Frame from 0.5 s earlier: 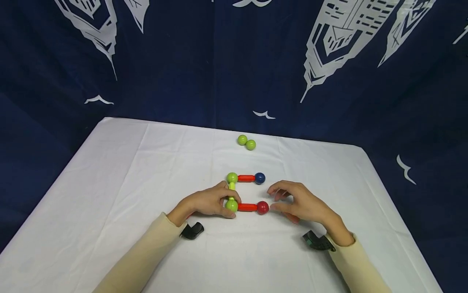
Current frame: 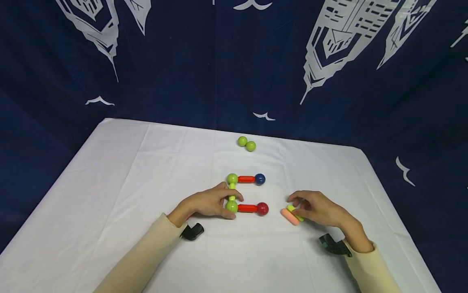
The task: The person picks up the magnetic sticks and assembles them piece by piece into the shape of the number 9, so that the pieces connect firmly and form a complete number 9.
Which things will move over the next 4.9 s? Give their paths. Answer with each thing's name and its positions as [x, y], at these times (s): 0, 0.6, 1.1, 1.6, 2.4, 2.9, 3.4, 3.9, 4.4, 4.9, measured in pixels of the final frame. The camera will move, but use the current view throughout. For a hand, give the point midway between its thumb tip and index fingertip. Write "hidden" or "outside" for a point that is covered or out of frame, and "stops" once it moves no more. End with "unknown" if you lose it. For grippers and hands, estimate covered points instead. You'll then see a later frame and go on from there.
yellow magnetic stick: [295, 213] [282, 198] [265, 191] [261, 193] stops
pink magnetic stick: [290, 217] [290, 217] [290, 217] [290, 217] [290, 217] [289, 217] [277, 218] [268, 223] stops
right hand: [296, 208] [283, 195] [270, 186] [268, 182] [280, 192] [289, 215] [279, 217] [273, 219] stops

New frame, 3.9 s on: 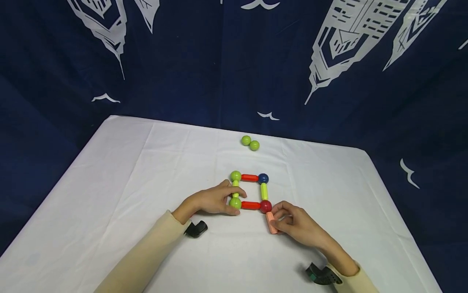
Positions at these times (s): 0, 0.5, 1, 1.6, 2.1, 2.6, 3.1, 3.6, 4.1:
red magnetic ball: [265, 207] [265, 207] [265, 207] [265, 207] [265, 207] [265, 207] [265, 207] [264, 203] [262, 196]
yellow magnetic stick: [265, 191] [265, 191] [265, 191] [265, 191] [265, 191] [265, 191] [265, 191] [263, 188] [261, 182]
pink magnetic stick: [271, 222] [269, 223] [268, 223] [268, 223] [268, 223] [268, 223] [268, 223] [267, 218] [264, 211]
green magnetic ball: [254, 146] [254, 146] [254, 146] [254, 146] [254, 146] [254, 145] [256, 147] [260, 152] [276, 168]
magnetic stick and ball assembly: [235, 190] [235, 190] [235, 190] [235, 190] [235, 190] [235, 190] [235, 190] [234, 186] [233, 180]
left hand: [248, 206] [248, 206] [248, 206] [247, 207] [247, 207] [247, 206] [247, 206] [244, 203] [243, 196]
right hand: [277, 218] [275, 218] [277, 215] [272, 159] [265, 145] [262, 147] [262, 149] [265, 151] [277, 168]

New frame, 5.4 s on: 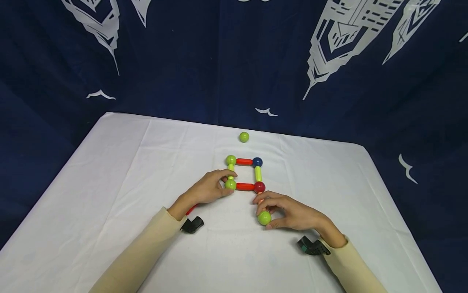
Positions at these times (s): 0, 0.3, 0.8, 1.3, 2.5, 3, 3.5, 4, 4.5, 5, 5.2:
red magnetic stick: [191, 210] [191, 210] [191, 210] [191, 206] [243, 219] [246, 219] [248, 217] stops
left hand: [240, 185] [240, 185] [228, 189] [196, 206] [244, 221] [248, 221] [249, 219] [248, 206] [252, 142] [252, 137] [248, 140]
right hand: [267, 223] [267, 221] [265, 219] [264, 218] [265, 221] [263, 221] [260, 222] stops

